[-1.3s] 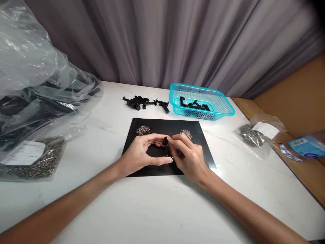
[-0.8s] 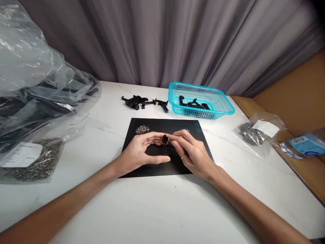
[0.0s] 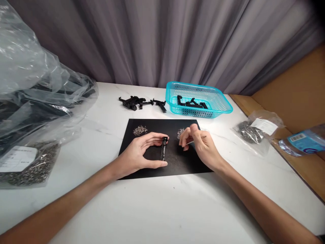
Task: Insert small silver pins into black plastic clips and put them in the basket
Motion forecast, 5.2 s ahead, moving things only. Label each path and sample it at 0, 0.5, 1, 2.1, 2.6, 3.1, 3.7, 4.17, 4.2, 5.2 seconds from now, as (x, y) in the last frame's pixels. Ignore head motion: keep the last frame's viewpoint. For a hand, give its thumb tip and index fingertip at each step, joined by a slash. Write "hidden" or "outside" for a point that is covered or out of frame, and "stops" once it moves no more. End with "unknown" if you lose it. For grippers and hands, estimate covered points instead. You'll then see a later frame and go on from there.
thin silver metal tool: (189, 143) (186, 152) (180, 142) hidden hidden hidden hidden hidden hidden (173, 140)
right hand: (192, 125)/(184, 147) (171, 140)/(169, 141) (173, 141)/(171, 144) (172, 142)/(171, 145) (172, 142)/(170, 144) (172, 144)/(171, 147) (172, 148)/(168, 150) (187, 134)/(175, 133) (190, 131)/(177, 132) (176, 136)/(176, 140)

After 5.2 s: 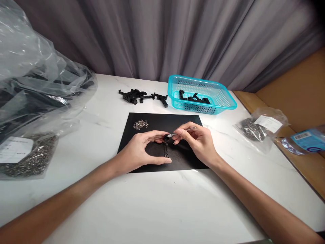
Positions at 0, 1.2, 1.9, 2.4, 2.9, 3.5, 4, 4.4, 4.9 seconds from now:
black plastic clip: (167, 146) (167, 147) (161, 139) (170, 123) (196, 101) hidden hidden hidden hidden
black plastic clip: (162, 99) (162, 99) (162, 99) (162, 99) (162, 99) (154, 98) (142, 130) (130, 115) (128, 116)
thin silver metal tool: (174, 135) (193, 128) hidden hidden hidden hidden (158, 153) (149, 142) (158, 142)
left hand: (172, 162)/(170, 137) (170, 163)/(170, 136) (167, 153)/(165, 129) (164, 146)/(158, 115) (147, 130)/(150, 123) (143, 131)/(146, 129) (152, 138)/(148, 114) (134, 112)/(134, 109) (145, 125)/(132, 107)
right hand: (178, 131)/(177, 134) (194, 119)/(187, 131) (182, 129)/(172, 137) (177, 127)/(174, 124) (204, 94)/(201, 98) (158, 109)/(151, 107) (155, 140)/(147, 135) (140, 147)/(142, 126) (150, 142)/(150, 132)

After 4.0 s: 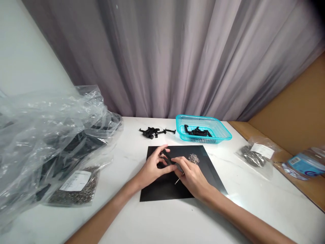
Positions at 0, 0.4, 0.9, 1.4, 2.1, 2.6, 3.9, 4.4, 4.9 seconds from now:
black plastic clip: (168, 159) (158, 148) (157, 149) (158, 151) (173, 161) (179, 166) (180, 165) (181, 167) (183, 168)
thin silver metal tool: (179, 178) (171, 169) (177, 169) (179, 168) hidden hidden (197, 167) hidden hidden
left hand: (174, 165)/(169, 146) (161, 146)/(159, 143) (168, 155)/(157, 142) (167, 152)/(159, 142) (178, 170)/(176, 150) (180, 177)/(182, 154) (182, 176)/(182, 153) (181, 180)/(182, 155) (183, 181)/(183, 156)
right hand: (176, 167)/(170, 163) (164, 174)/(164, 156) (171, 169)/(170, 160) (176, 161)/(172, 163) (186, 166)/(183, 164) (188, 169)/(186, 169) (188, 173)/(186, 168) (189, 167)/(189, 170) (189, 166)/(188, 169)

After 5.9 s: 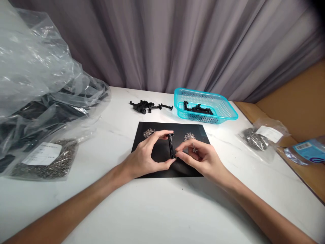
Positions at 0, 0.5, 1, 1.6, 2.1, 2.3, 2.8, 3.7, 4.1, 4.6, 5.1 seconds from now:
black plastic clip: (171, 146) (171, 146) (167, 137) (168, 140) (170, 144) (171, 145) (173, 149) stops
left hand: (171, 159)/(174, 133) (171, 159)/(174, 133) (171, 149)/(166, 126) (171, 153)/(169, 129) (172, 155)/(172, 131) (172, 157)/(173, 133) (173, 161)/(176, 137) (172, 159)/(174, 134) (172, 160)/(175, 135) (169, 158)/(174, 134) (169, 158)/(176, 136)
right hand: (178, 153)/(177, 153) (181, 152)/(179, 155) (175, 168)/(165, 163) (181, 151)/(178, 148) (186, 153)/(182, 153) (186, 152)/(184, 152) (186, 149)/(187, 150) (182, 153)/(176, 152) (181, 152)/(179, 154) (175, 157)/(175, 160) (176, 160)/(174, 162)

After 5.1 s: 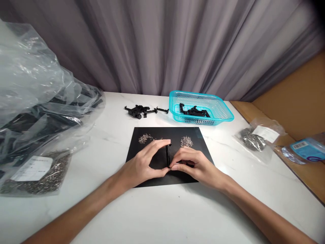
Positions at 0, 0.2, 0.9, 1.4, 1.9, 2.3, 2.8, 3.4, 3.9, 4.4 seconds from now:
black plastic clip: (168, 156) (168, 157) (167, 160) (166, 150) (166, 152) (166, 153) (167, 155) (163, 144) (168, 154) (171, 161)
thin silver metal tool: hidden hidden hidden (186, 156) (185, 156) (181, 162) (187, 160) (191, 157) (199, 152) hidden
left hand: (165, 166)/(171, 143) (165, 167)/(173, 146) (165, 166)/(174, 148) (168, 165)/(165, 139) (168, 165)/(167, 139) (168, 165)/(167, 140) (168, 168)/(167, 143) (168, 155)/(161, 137) (171, 169)/(168, 143) (173, 177)/(172, 150)
right hand: (172, 168)/(171, 170) (173, 170)/(169, 172) (169, 170)/(171, 167) (183, 150)/(174, 158) (183, 154)/(179, 159) (178, 158)/(173, 162) (180, 161)/(172, 166) (192, 152)/(180, 150) (190, 144)/(189, 145) (180, 151)/(180, 154)

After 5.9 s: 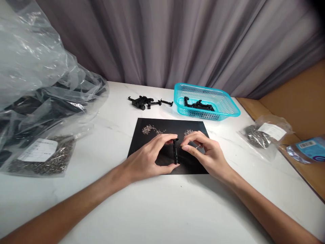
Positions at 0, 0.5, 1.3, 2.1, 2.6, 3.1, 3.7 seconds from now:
black plastic clip: (175, 151) (179, 157) (178, 156) (175, 155) stops
thin silver metal tool: hidden (193, 150) (185, 154) (189, 169) (192, 167) (203, 144) (188, 138)
left hand: (176, 164)/(179, 139) (181, 173)/(180, 141) (178, 169)/(177, 141) (175, 166)/(176, 142) (175, 168)/(175, 144) stops
right hand: (184, 146)/(184, 148) (184, 143)/(182, 146) (182, 145)/(179, 144) (181, 149)/(175, 150) (180, 152)/(173, 147) (200, 129)/(196, 149) (186, 135)/(180, 149)

